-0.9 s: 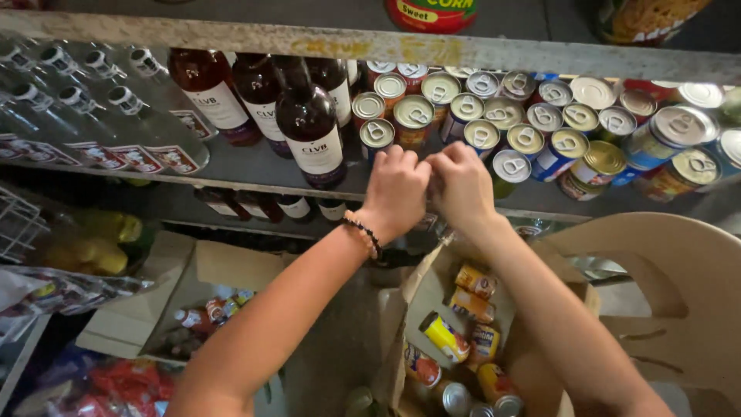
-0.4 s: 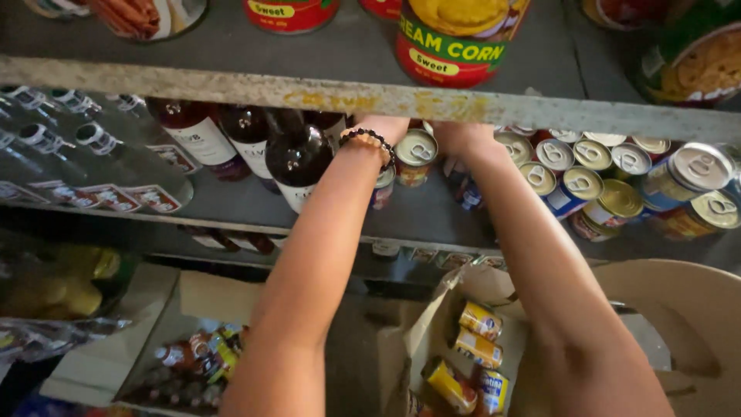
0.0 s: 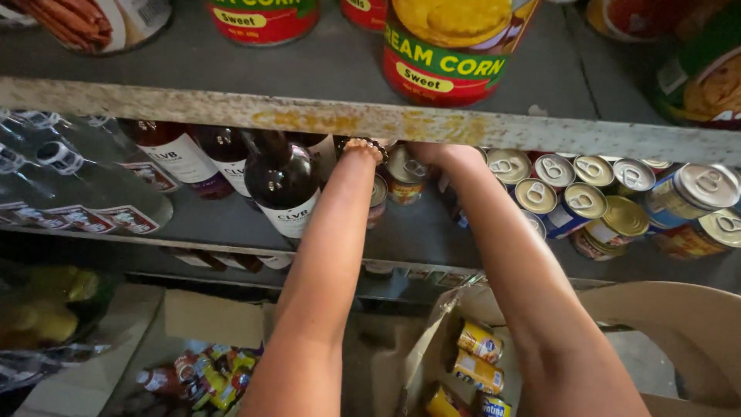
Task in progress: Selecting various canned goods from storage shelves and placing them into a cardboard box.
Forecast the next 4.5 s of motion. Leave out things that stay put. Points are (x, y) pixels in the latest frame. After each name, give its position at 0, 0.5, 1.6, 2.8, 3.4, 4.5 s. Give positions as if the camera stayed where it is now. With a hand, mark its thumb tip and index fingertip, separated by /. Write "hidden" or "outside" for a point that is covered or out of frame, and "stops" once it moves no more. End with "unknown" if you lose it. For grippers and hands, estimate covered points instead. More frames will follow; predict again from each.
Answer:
left hand: (396, 110)/(386, 97) (395, 130)/(383, 118) outside/(402, 296) unknown
right hand: (406, 131)/(408, 121) (437, 129)/(441, 115) (571, 398)/(529, 337) unknown

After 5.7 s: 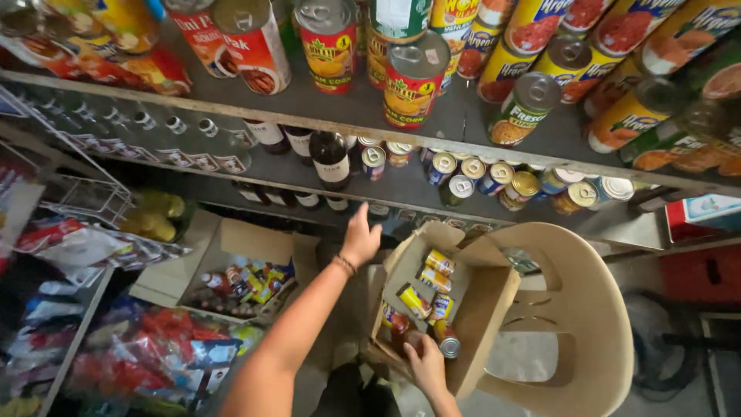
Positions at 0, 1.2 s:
left hand: (378, 224)/(365, 201) (377, 165)/(369, 154)
right hand: (406, 341)/(413, 332) (403, 325)/(408, 315)

